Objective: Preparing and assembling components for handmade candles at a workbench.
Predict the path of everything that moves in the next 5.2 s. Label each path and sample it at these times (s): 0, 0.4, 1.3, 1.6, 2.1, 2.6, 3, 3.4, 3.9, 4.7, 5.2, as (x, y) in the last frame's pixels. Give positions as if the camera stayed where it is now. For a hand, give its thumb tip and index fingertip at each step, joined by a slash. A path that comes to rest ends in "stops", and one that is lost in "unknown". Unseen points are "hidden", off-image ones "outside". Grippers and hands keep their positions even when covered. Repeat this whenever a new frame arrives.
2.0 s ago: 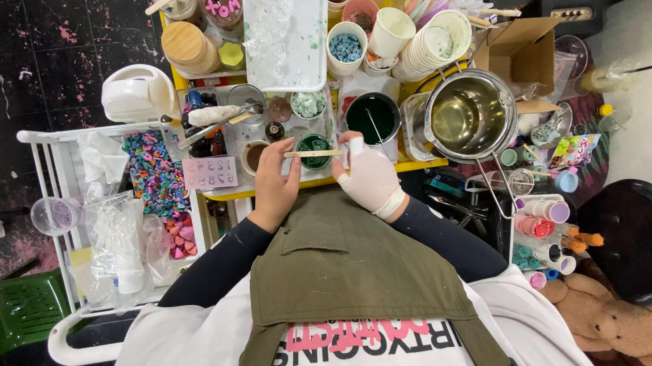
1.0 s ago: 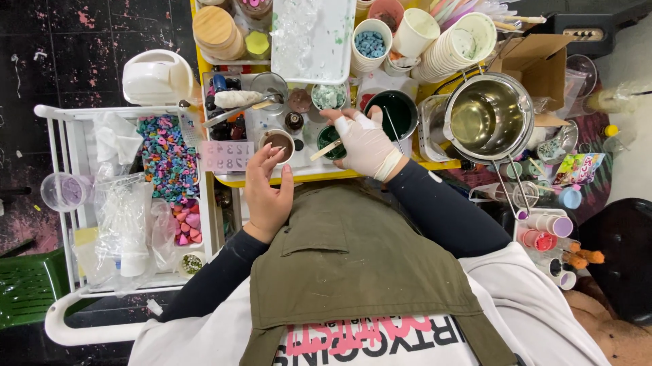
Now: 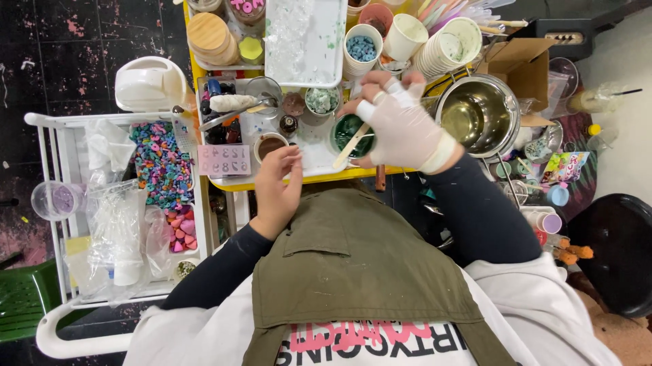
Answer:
glass jar of green wax: (352, 137) (394, 145) (401, 155) (396, 147) (398, 135) (386, 137) (378, 139) (375, 139) (369, 150) (378, 151) (379, 151)
wooden wick-holder stick: (350, 146) (403, 154) (409, 159) (403, 148) (402, 125) (387, 127) (377, 129) (375, 131) (368, 142) (377, 143) (378, 142)
left hand: (298, 163)/(294, 148) (346, 136)/(378, 144) (363, 154)/(396, 135) (359, 154)/(392, 124) (360, 151)/(381, 114) (356, 158)/(366, 115) (348, 162)/(357, 114) (322, 190)/(317, 173) (279, 166)/(267, 134) (276, 168)/(268, 145) (307, 167)/(309, 158)
right hand: (355, 165)/(347, 115) (417, 171)/(386, 123) (419, 175)/(386, 135) (489, 186)/(498, 50) (400, 177)/(442, 55) (381, 177)/(405, 54) (372, 178)/(382, 64) (367, 174)/(374, 81) (364, 172)/(369, 104) (373, 177)/(378, 110) (374, 178)/(378, 111)

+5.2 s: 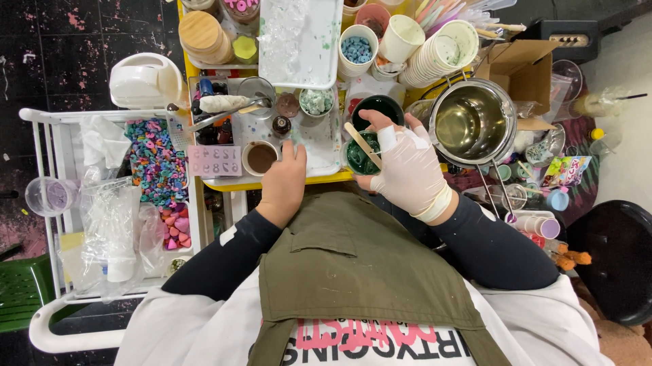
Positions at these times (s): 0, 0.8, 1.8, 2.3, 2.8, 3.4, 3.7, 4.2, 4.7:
glass jar of green wax: (364, 154) (359, 153) (360, 149) (354, 144) (294, 158) (261, 159) (253, 154) (246, 152) (247, 154)
wooden wick-holder stick: (363, 144) (357, 145) (358, 140) (352, 135) (287, 147) (254, 149) (248, 144) (246, 141) (249, 149)
paper cup of brown wax: (260, 158) (258, 156) (303, 153) (319, 144) stops
small black bottle cap: (291, 155) (296, 162) (308, 164) (314, 165) (187, 148) (181, 149) (184, 150) (189, 150) (198, 150)
left hand: (297, 167)/(299, 158) (297, 164)/(288, 158) (328, 178)/(318, 171) (318, 170)/(311, 163) (191, 154)/(181, 140) (179, 152)/(173, 138) (183, 154)/(178, 139) (187, 155)/(181, 140) (195, 152)/(189, 138)
right hand: (359, 181)/(362, 113) (353, 176)/(354, 114) (355, 176)/(357, 112) (351, 172)/(348, 108) (290, 180)/(268, 126) (263, 177)/(241, 137) (254, 174)/(236, 130) (235, 171)/(234, 119) (245, 177)/(231, 121)

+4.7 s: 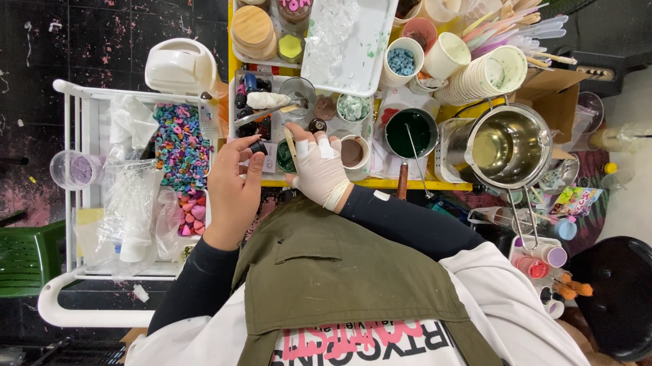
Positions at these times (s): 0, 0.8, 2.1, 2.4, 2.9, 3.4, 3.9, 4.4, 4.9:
small black bottle cap: (259, 149) (268, 156) hidden hidden (318, 156) stops
small wooden-handled pot of green wax: (411, 133) (411, 133) (411, 133) (411, 133) (411, 133) (407, 139) (405, 139) (412, 137) (421, 119)
thin metal stirring rod: (414, 148) (414, 148) (452, 158) (452, 160) (444, 162) (418, 151) (440, 153) (431, 157) (446, 138)
left hand: (262, 153)/(256, 137) (272, 162)/(267, 145) (341, 165)/(340, 166) (353, 179)/(353, 181) (413, 214)/(403, 192) (407, 189)/(409, 183) (390, 185)/(396, 178) (405, 185)/(399, 182) (404, 163)/(398, 165)
right hand: (290, 179)/(290, 124) (336, 175)/(335, 152) (449, 202)/(441, 196) (450, 201)/(441, 204) (447, 193)/(460, 173) (418, 188)/(412, 179) (438, 186)/(435, 177) (436, 182)/(436, 179) (441, 171)/(439, 163)

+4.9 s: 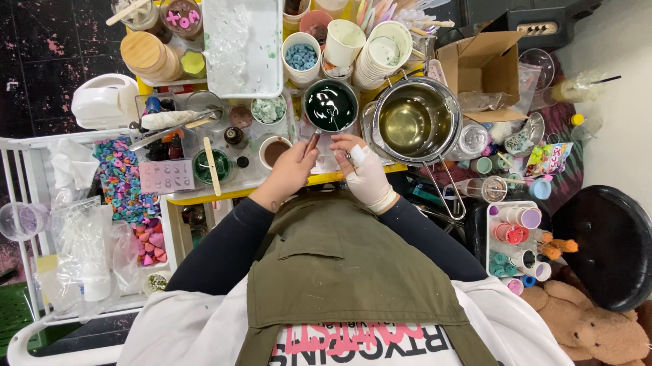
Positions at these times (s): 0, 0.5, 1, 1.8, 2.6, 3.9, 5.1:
thin metal stirring rod: (334, 121) (329, 121) (321, 113) (289, 116) (309, 111) stops
spoon with white wrapped handle: (174, 119) (174, 119) (174, 119) (174, 119) hidden (284, 164) (362, 176)
long metal spoon: (171, 131) (171, 131) (171, 131) (171, 131) hidden hidden (352, 177)
left hand: (316, 153)/(314, 156) (312, 148)/(313, 153) (306, 165)/(300, 154) (252, 167)/(248, 153) (151, 119)/(169, 110) (269, 196)/(275, 185) (215, 118)/(197, 82)
right hand: (337, 155)/(333, 148) (321, 156)/(321, 143) (307, 138)/(306, 131) (290, 123)/(292, 110) (300, 139)/(296, 118) (290, 187)/(280, 147) (341, 176)/(350, 164)

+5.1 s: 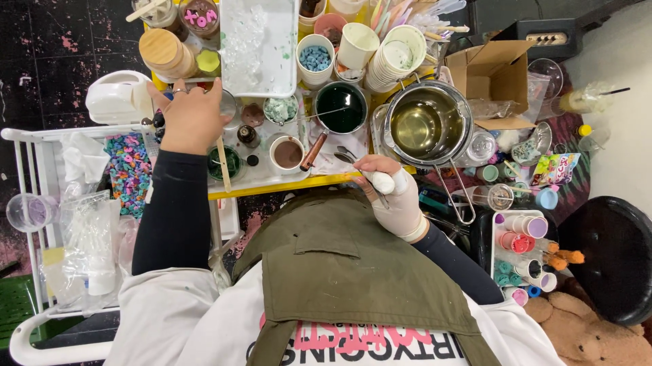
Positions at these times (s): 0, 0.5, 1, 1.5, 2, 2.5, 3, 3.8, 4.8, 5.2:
spoon with white wrapped handle: (377, 179) (384, 180) (447, 179) (538, 174) (515, 144) (493, 15) outside (451, 0) outside outside
long metal spoon: (369, 180) (373, 179) (427, 172) (537, 183) (521, 154) (493, 25) outside outside outside outside
empty clear glass jar: (224, 106) (219, 103) (230, 89) (344, 159) (343, 155) (338, 149) stops
left hand: (231, 118)/(215, 82) (223, 125)/(220, 96) (243, 112)/(228, 60) (346, 183)/(344, 140) (347, 174)/(339, 139) (353, 161)/(335, 116) (358, 125)/(354, 89) (354, 138)/(347, 107) (346, 146)/(339, 117) (345, 147)/(337, 117)
right hand: (357, 178)/(367, 167) (363, 178)/(373, 167) (415, 180)/(441, 168) (527, 179)/(559, 173) (520, 149)/(536, 132) (484, 20)/(503, 3) (462, 5)/outside outside outside outside

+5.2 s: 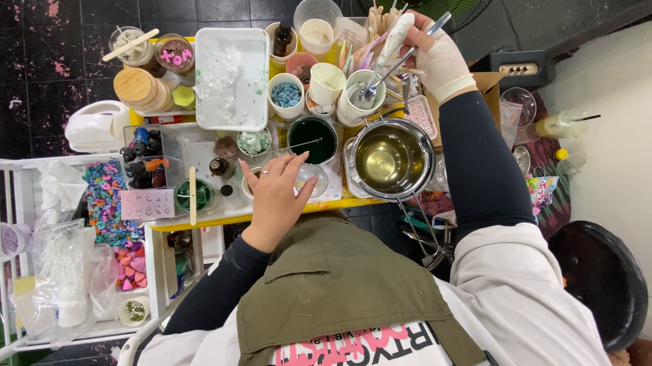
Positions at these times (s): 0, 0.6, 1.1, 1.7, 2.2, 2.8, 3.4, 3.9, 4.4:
spoon with white wrapped handle: (392, 46) (396, 52) (432, 39) (463, 29) (414, 44) (411, 63) stops
long metal spoon: (407, 54) (405, 52) (391, 61) stops
plain wooden craft stick: hidden hidden hidden hidden hidden (303, 185) (310, 185) (342, 212) (365, 202)
left hand: (313, 181)/(305, 154) (313, 181)/(305, 157) (312, 181)/(303, 156) (311, 183)/(304, 159) (309, 186)/(303, 163) (300, 189)/(298, 175) (301, 190)/(301, 187) (338, 219)/(337, 210) (321, 221)/(326, 202)
right hand: (411, 30)/(404, 15) (424, 27)/(417, 26) (503, 17)/(453, 27) (483, 22)/(496, 16) (396, 53)/(411, 38) (440, 61)/(439, 52) (397, 180)/(398, 173) (348, 215)/(349, 207) (379, 201)/(383, 189)

